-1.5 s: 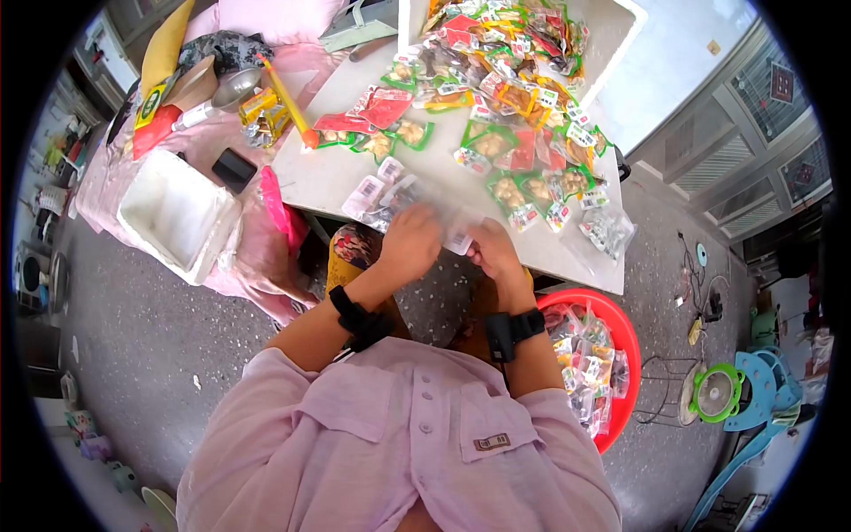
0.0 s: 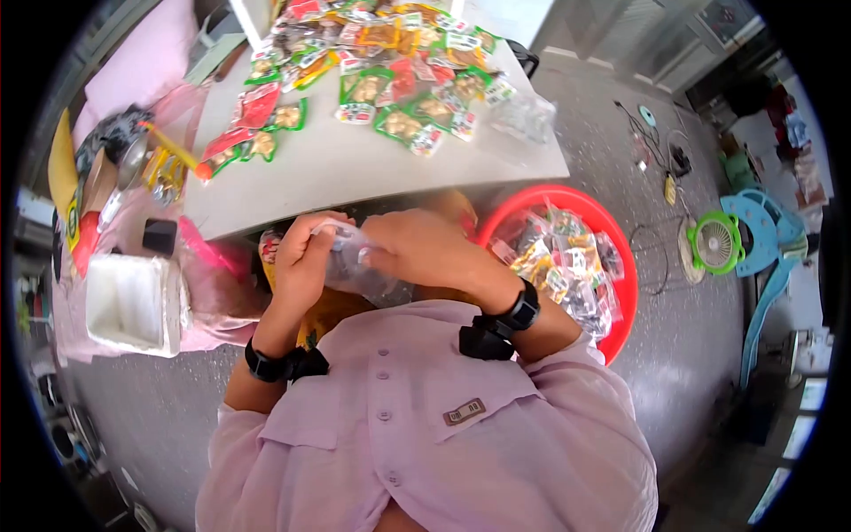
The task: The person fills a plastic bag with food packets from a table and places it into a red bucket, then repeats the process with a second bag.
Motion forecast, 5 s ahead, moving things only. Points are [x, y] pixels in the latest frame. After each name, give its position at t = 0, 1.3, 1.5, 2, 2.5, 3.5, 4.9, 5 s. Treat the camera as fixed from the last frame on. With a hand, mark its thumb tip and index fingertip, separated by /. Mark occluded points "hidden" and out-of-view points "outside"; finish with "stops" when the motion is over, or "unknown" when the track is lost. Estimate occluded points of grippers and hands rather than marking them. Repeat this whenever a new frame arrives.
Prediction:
clear bag of dark food packets: [351, 259] [613, 319] [607, 345] [595, 331] hidden hidden hidden hidden
clear plastic bag: hidden hidden hidden hidden hidden [139, 259] [302, 178] [302, 178]
left hand: [330, 229]/[340, 221] [282, 256]/[280, 244] [283, 256]/[280, 244] [283, 256]/[280, 244] [209, 271]/[197, 261] [140, 278]/[142, 279] [348, 187]/[350, 188] [345, 185]/[347, 186]
right hand: [371, 259]/[376, 239] [609, 336]/[614, 337] [604, 359]/[606, 363] [596, 351]/[592, 353] [585, 265]/[585, 261] [485, 193]/[486, 186] [349, 175]/[350, 177] [350, 172]/[349, 173]

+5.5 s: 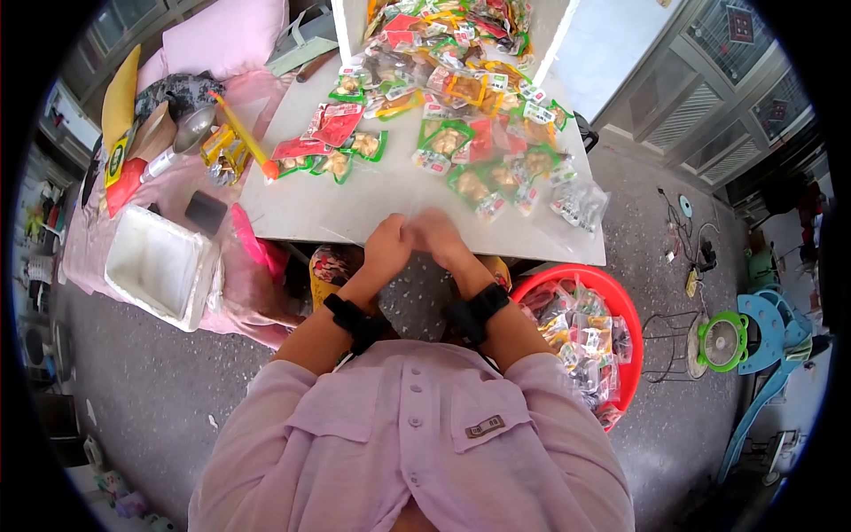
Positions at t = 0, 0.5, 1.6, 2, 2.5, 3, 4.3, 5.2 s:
green food packet: [512, 180] [512, 180] [449, 230] [435, 228] [407, 207] [390, 193] stops
green food packet: [475, 192] [475, 192] [475, 192] [475, 192] [475, 192] [475, 192] [448, 230] [387, 226]
left hand: [406, 231]/[402, 226] [411, 233]/[407, 231] [414, 226]/[411, 220] [416, 228]/[412, 225] [423, 233]/[424, 224] [418, 230]/[421, 221] [416, 233]/[414, 231] [421, 243]/[419, 241]
right hand: [417, 219]/[413, 223] [516, 203]/[520, 188] [468, 219]/[461, 213] [452, 224]/[446, 216] [434, 217]/[430, 215] [438, 207]/[437, 208] [474, 232]/[467, 226] [426, 224]/[423, 227]

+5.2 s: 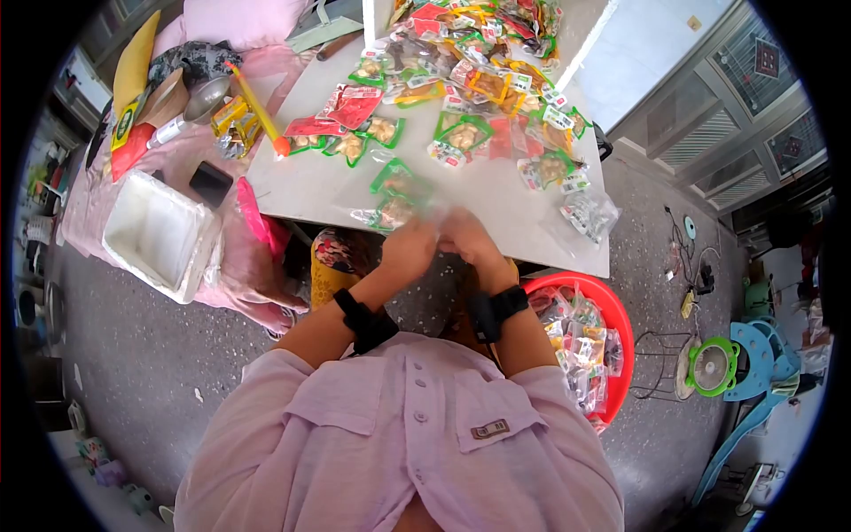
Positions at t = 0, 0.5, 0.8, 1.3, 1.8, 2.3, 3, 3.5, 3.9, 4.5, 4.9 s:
clear plastic bag: [398, 199] [395, 195] [393, 193] [386, 190] [376, 178] [374, 180] [374, 182] [375, 180] [373, 180] [376, 194] [380, 191]
green food packet: [402, 185] [397, 178] [394, 177] [389, 173] [383, 165] [382, 167] [381, 167] [382, 166] [382, 169] [382, 174] [389, 175]
green food packet: [398, 215] [384, 208] [382, 208] [372, 203] [360, 190] [361, 192] [363, 193] [360, 193] [355, 195] [365, 200] [365, 198]
green food packet: [460, 138] [460, 138] [460, 138] [453, 135] [452, 134] [447, 129] [443, 128] [447, 124] [430, 213] [451, 265] [463, 253]
left hand: [431, 236]/[429, 234] [422, 233]/[422, 231] [425, 233]/[425, 230] [421, 237]/[428, 213] [398, 220]/[399, 206] [404, 227]/[402, 219] [403, 231]/[401, 225] [408, 235]/[404, 207] [417, 230]/[419, 212] [430, 249]/[435, 246] [416, 234]/[411, 218]
right hand: [437, 218]/[434, 220] [448, 211]/[444, 214] [463, 166]/[468, 155] [451, 159]/[456, 148] [446, 162]/[448, 155] [447, 146]/[459, 128] [433, 144]/[460, 128] [441, 136]/[449, 132] [443, 210]/[442, 205] [480, 273]/[473, 261] [485, 262]/[481, 255]

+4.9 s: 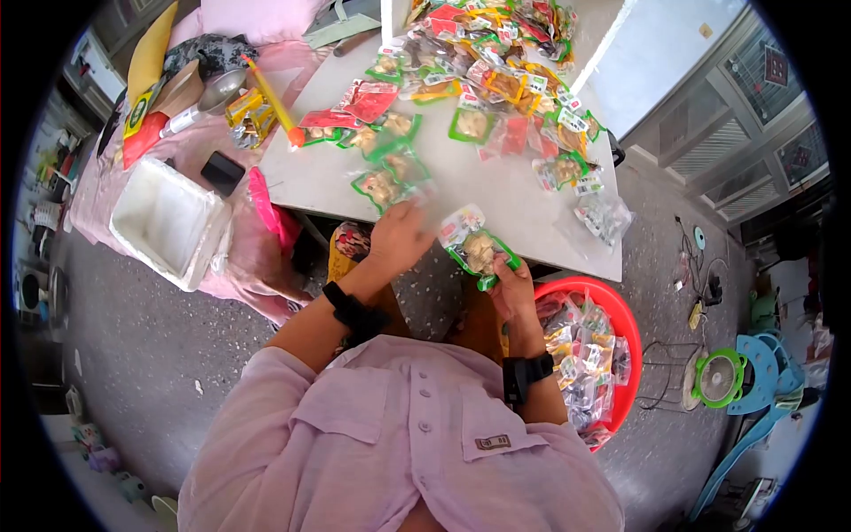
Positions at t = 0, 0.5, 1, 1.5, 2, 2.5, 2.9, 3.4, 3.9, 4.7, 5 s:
clear plastic bag: [395, 182] [401, 184] [409, 195] [418, 199] [417, 200] [420, 202] [434, 199] [455, 167] [486, 203] [601, 326] [596, 345]
green food packet: [379, 189] [384, 196] [391, 207] [389, 214] [387, 212] [384, 209] hidden hidden hidden hidden hidden
green food packet: [477, 247] [471, 237] [459, 223] [436, 209] [428, 199] [431, 204] [437, 193] [448, 176] [470, 209] hidden hidden
left hand: [431, 226]/[426, 209] [431, 224]/[431, 219] [439, 243]/[436, 241] [440, 251]/[443, 245] [440, 261]/[447, 243] [424, 259]/[433, 250] [423, 203]/[429, 194] [421, 140]/[428, 142] [453, 183]/[458, 179] [375, 251]/[374, 248] [365, 258]/[365, 254]
right hand: [499, 258]/[495, 251] [492, 245]/[488, 238] [482, 226]/[476, 219] [463, 225]/[457, 226] [461, 228]/[456, 226] [482, 218]/[476, 206] [482, 204]/[481, 186] [522, 149]/[519, 145] [538, 209]/[539, 193] [628, 332]/[627, 329] [618, 346]/[618, 349]

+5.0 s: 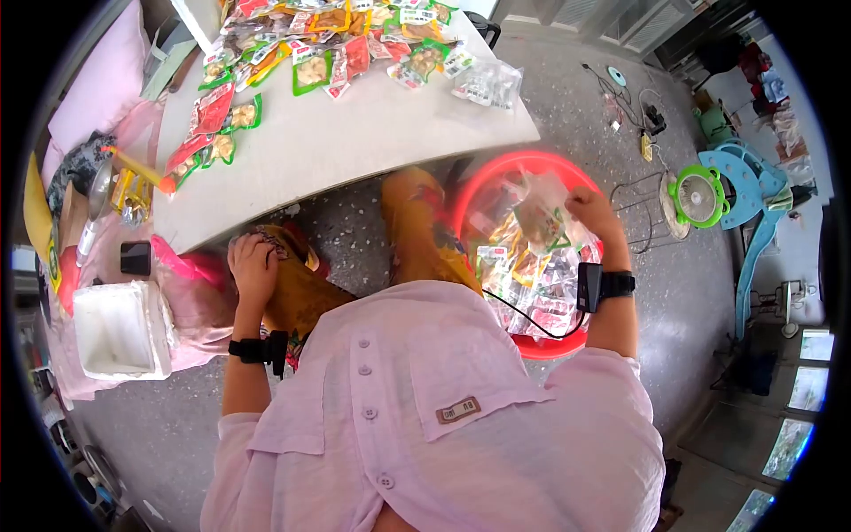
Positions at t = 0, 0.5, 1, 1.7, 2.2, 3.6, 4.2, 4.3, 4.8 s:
clear plastic bag: hidden hidden hidden hidden [132, 269] [270, 155] [252, 167] [253, 166] [264, 174]
red food packet: [354, 59] [354, 59] [354, 59] [354, 59] [354, 59] [354, 59] [354, 53] [350, 56] [374, 124]
left hand: [270, 252]/[269, 248] [268, 255]/[266, 251] [171, 285]/[158, 275] [139, 336]/[141, 339] [152, 271]/[154, 270] [306, 164]/[297, 160] [316, 162]/[308, 161] stops
right hand: [568, 204]/[570, 207] [563, 214]/[563, 215] [446, 181]/[447, 176] [404, 196]/[401, 188] [396, 187]/[391, 181] [316, 141]/[316, 140] [349, 72]/[347, 69] [354, 63]/[352, 59] [402, 115]/[399, 114]

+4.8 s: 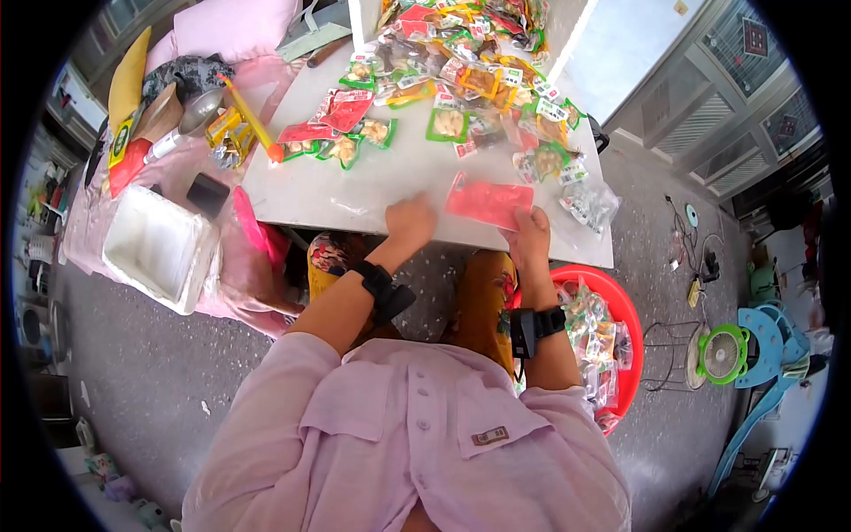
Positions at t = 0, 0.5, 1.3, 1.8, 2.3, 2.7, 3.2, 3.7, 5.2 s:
clear plastic bag: [376, 197] [386, 196] [402, 193] [391, 197] [390, 195] [393, 200] [391, 199] [392, 203] [400, 215]
red food packet: [489, 202] [479, 207] [411, 192] [403, 187] [401, 185] [403, 189] [400, 189] [400, 192] [408, 190]
red food packet: [524, 136] [524, 136] [524, 136] [524, 136] [520, 125] [511, 162] [480, 223] [463, 223] [398, 218]
left hand: [428, 210]/[422, 208] [440, 216]/[437, 210] [442, 218]/[448, 206] [434, 225]/[435, 218] [435, 225]/[436, 218] [433, 228]/[430, 227] [433, 219]/[431, 216] [444, 223]/[448, 211] [319, 138]/[319, 131]
right hand: [519, 208]/[517, 206] [508, 204]/[504, 202] [452, 206]/[444, 207] [500, 171]/[501, 162] [517, 136]/[519, 134] [548, 173]/[545, 178] [515, 228]/[510, 225] [483, 214]/[475, 213] [470, 212]/[472, 207]

